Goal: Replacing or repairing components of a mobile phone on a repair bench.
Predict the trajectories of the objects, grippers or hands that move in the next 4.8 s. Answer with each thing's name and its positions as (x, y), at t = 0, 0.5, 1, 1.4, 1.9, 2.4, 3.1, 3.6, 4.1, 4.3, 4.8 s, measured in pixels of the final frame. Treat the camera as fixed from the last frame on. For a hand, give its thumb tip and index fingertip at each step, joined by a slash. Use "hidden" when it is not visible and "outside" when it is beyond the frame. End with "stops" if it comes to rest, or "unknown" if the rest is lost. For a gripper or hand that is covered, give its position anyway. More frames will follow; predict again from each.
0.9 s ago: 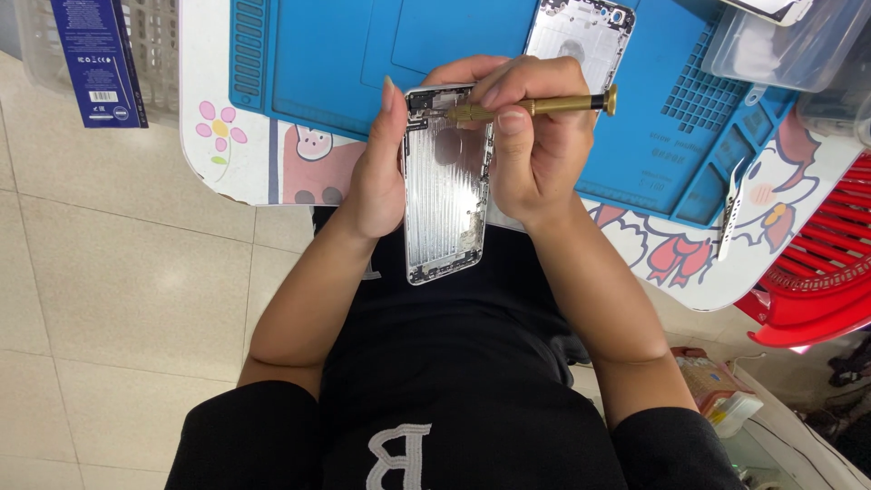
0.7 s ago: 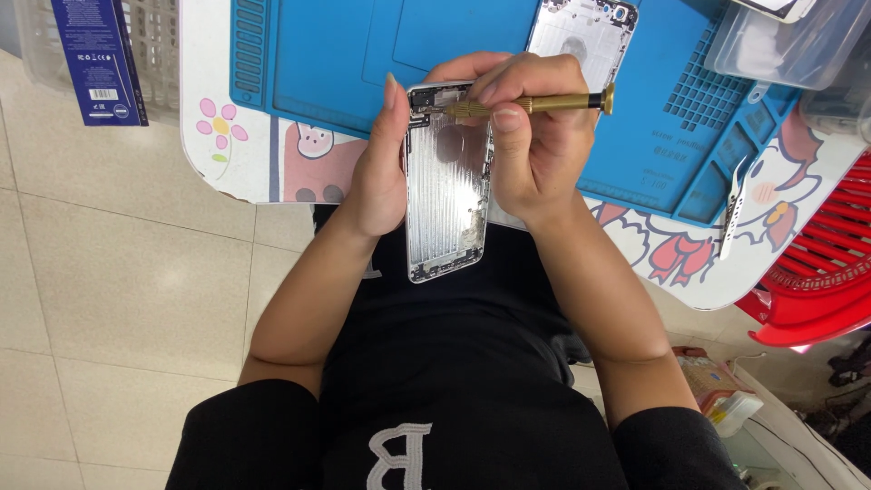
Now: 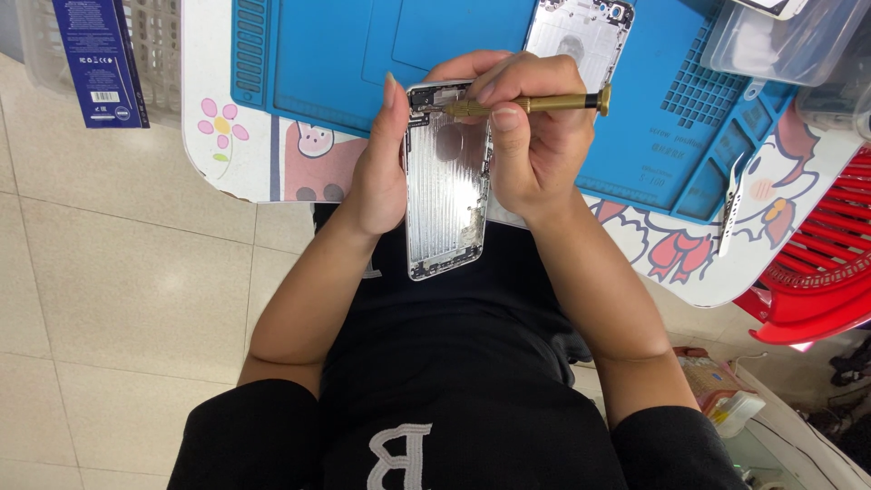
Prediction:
gold precision screwdriver: (524, 105) (514, 121) (492, 119) (444, 126) (490, 123) (490, 122) (502, 125) (596, 77) outside outside (537, 13)
left hand: (384, 75)/(494, 70) (380, 70)/(493, 68) (382, 69)/(505, 71) (383, 73)/(500, 67) (385, 75)/(501, 72) (389, 73)/(491, 84) (394, 73)/(495, 68) (381, 67)/(504, 54) stops
right hand: (499, 109)/(500, 92) (472, 115)/(484, 104) (472, 125)/(476, 110) (443, 140)/(419, 91) (455, 135)/(440, 63) (458, 132)/(444, 88) (478, 138)/(455, 90) (568, 72)/(567, 53) outside (534, 18)/outside (534, 12)/(552, 6)

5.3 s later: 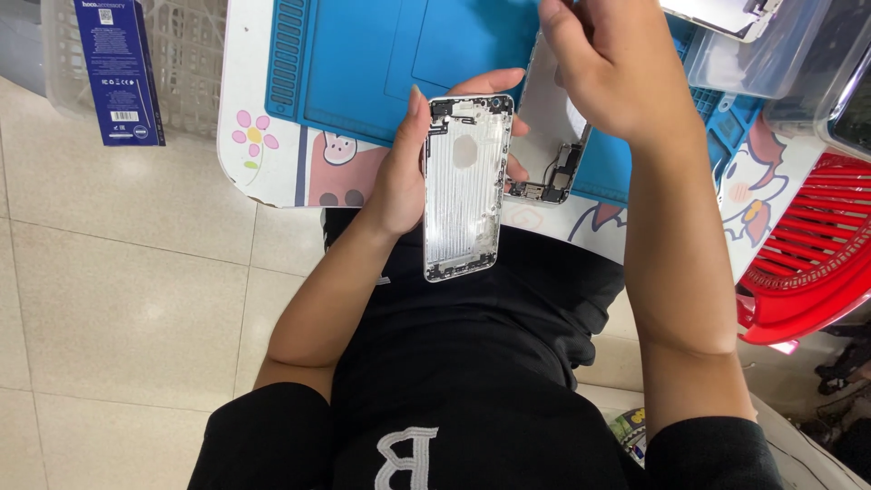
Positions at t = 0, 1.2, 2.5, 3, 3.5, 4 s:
silver phone back housing: (465, 186) (405, 192) (461, 195) (466, 197) (503, 193) (523, 176)
gold precision screwdriver: hidden (482, 185) (537, 199) (541, 200) (573, 203) (596, 192)
left hand: (408, 89)/(510, 81) (232, 9)/(222, 15) outside outside outside unknown
right hand: (545, 11)/(549, 20) (437, 190)/(471, 194) (491, 196)/(524, 204) (497, 199)/(529, 208) (529, 196)/(560, 205) (553, 188)/(582, 195)

